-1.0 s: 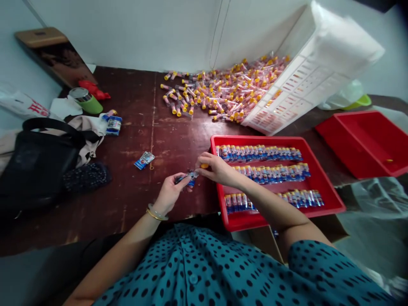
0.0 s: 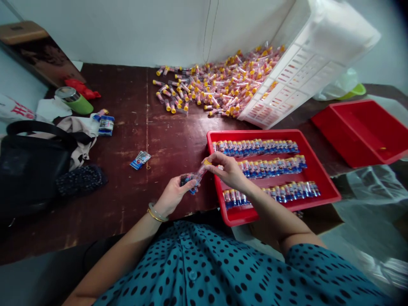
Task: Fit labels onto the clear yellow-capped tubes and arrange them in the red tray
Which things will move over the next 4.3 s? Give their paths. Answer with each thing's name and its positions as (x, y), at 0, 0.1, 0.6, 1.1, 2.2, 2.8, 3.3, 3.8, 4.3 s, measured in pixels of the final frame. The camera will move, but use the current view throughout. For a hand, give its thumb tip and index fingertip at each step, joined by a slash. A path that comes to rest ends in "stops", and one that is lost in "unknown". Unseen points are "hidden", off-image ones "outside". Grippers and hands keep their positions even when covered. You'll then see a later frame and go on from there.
clear yellow-capped tube: (202, 171) (202, 173) (203, 181) (253, 155) hidden hidden hidden hidden hidden
clear yellow-capped tube: hidden hidden hidden hidden hidden (170, 146) (194, 178) (190, 172) (189, 165)
clear yellow-capped tube: hidden hidden hidden hidden hidden (181, 159) (211, 198) (201, 192) (202, 186)
stack of blue sleeve labels: (189, 181) (189, 182) (195, 181) (195, 181) (154, 175) (152, 178) (175, 185) (178, 188) (174, 183)
left hand: (199, 181)/(199, 180) (200, 181)/(202, 178) (207, 181)/(208, 176) (202, 177)/(205, 181) (157, 166)/(165, 171) (158, 172)/(160, 169) (181, 179)/(179, 178) (188, 186)/(186, 185) (182, 179)/(179, 183)
right hand: (206, 168)/(207, 164) (205, 174)/(206, 170) (206, 184)/(207, 180) (255, 148)/(255, 143) (159, 108)/(158, 106) (170, 145)/(171, 144) (198, 180)/(193, 184) (187, 181)/(188, 181) (191, 167)/(187, 169)

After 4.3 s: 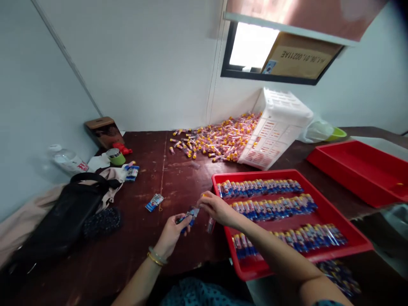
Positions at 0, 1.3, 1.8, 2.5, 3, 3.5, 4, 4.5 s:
clear yellow-capped tube: (200, 203) (215, 209) (214, 214) (219, 229) (225, 228) (248, 185) hidden hidden
clear yellow-capped tube: (211, 224) (234, 219) (232, 226) (233, 252) (239, 248) (236, 215) (233, 192) (214, 207)
stack of blue sleeve labels: (187, 221) (198, 227) (199, 226) (209, 230) (215, 228) (214, 226) (205, 215) (201, 217)
left hand: (193, 216)/(191, 222) (209, 234)/(202, 236) (210, 233)/(204, 233) (219, 228)/(221, 229) (227, 227)/(227, 228) (224, 221)/(225, 225) (213, 211)/(214, 213) (209, 214)/(208, 218)
right hand: (201, 205)/(197, 207) (220, 201)/(219, 195) (218, 207)/(219, 200) (221, 229)/(220, 223) (228, 225)/(226, 222) (243, 179)/(245, 177) (237, 191)/(236, 189) (212, 210)/(212, 212)

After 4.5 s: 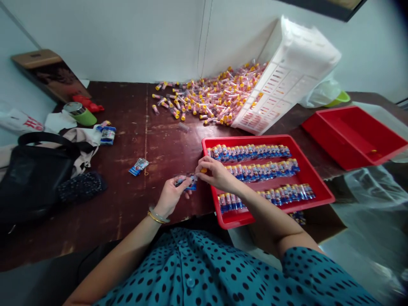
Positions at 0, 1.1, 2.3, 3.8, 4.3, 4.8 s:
clear yellow-capped tube: (200, 173) (201, 181) (200, 189) hidden hidden hidden
clear yellow-capped tube: hidden hidden hidden hidden (164, 165) (183, 161)
stack of blue sleeve labels: (186, 182) (190, 190) (193, 189) (147, 183) (159, 180) (171, 181)
left hand: (194, 179)/(193, 183) (200, 188)/(203, 188) (203, 187)/(206, 185) (153, 178)/(155, 179) (168, 175)/(170, 179) (175, 184)/(171, 188)
right hand: (197, 176)/(197, 178) (205, 176)/(206, 173) (203, 189)/(202, 186) unknown

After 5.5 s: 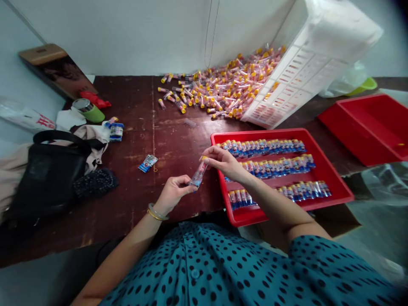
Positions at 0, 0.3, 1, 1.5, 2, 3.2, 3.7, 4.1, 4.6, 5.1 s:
clear yellow-capped tube: (201, 169) (204, 174) (215, 182) (217, 184) (218, 181) (214, 176) (214, 177) (226, 171) hidden hidden
stack of blue sleeve labels: (196, 181) (199, 186) (211, 189) (216, 188) (215, 186) (214, 180) (214, 181) (224, 175) hidden hidden
left hand: (199, 188)/(195, 190) (206, 186)/(208, 182) (215, 185)/(220, 183) (220, 185)/(223, 182) (221, 183)/(224, 180) (219, 178)/(218, 172) (219, 177)/(218, 172) (219, 178)/(212, 161) (146, 168)/(143, 166) (151, 166)/(147, 163)
right hand: (204, 159)/(205, 156) (209, 169)/(209, 167) (220, 180)/(219, 178) (218, 183)/(219, 180) (220, 181)/(220, 174) (210, 193)/(216, 165) (211, 193)/(216, 167) (230, 166)/(224, 166) (242, 137)/(242, 136) (180, 183)/(179, 176)

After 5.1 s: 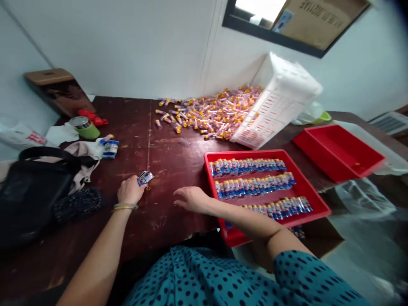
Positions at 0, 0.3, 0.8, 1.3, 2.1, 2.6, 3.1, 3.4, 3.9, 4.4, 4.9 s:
stack of blue sleeve labels: (144, 178) (146, 177) (164, 201) (129, 207) (105, 224) (118, 208) (130, 201) (127, 183) (116, 198) (111, 175) (108, 184)
dark dotted cloth pouch: (77, 205) (77, 205) (77, 205) (77, 205) (77, 205) (77, 205) (77, 205) (92, 205) (106, 211) (113, 197) (113, 197)
left hand: (146, 184)/(140, 181) (147, 183)/(145, 183) (173, 203)/(173, 196) (135, 207)/(134, 202) (117, 216)/(118, 212) (134, 203)/(131, 202) (139, 198)/(143, 202) (89, 201)/(77, 206) (111, 201)/(111, 189) (129, 180)/(133, 181) (134, 186)/(141, 191)
right hand: (175, 202)/(174, 195) (179, 199)/(178, 193) (171, 195)/(172, 196) (143, 172)/(143, 172) (141, 182)/(141, 182) (140, 193)/(137, 183) (133, 195)/(135, 195) (135, 175)/(141, 179) (125, 188)/(127, 187) (130, 156)/(131, 155) (75, 194)/(78, 198)

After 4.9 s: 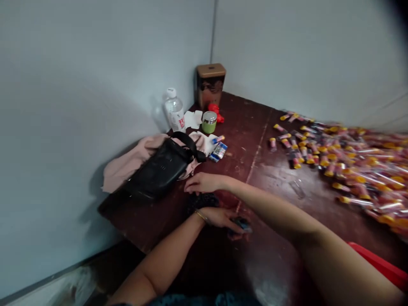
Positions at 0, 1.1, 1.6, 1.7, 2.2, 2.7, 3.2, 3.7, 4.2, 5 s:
stack of blue sleeve labels: (240, 227) hidden hidden hidden (239, 198) (256, 191) (287, 191) (282, 248) outside outside
bunch of yellow-capped tubes: (295, 136) (296, 121) (301, 148) (302, 150) (283, 159) (302, 198) (308, 199) (314, 261) (302, 254) (302, 254)
clear uncapped tube: (298, 188) (298, 188) (298, 188) (298, 188) hidden hidden hidden hidden hidden (344, 253)
right hand: (190, 184)/(189, 188) (281, 110)/(291, 102) (299, 136)/(300, 131) (296, 136)/(298, 129) (266, 160)/(265, 147) (293, 131)/(300, 121) (292, 174)/(290, 168) (314, 251)/(309, 239) outside/(329, 300) (339, 266)/(339, 241)

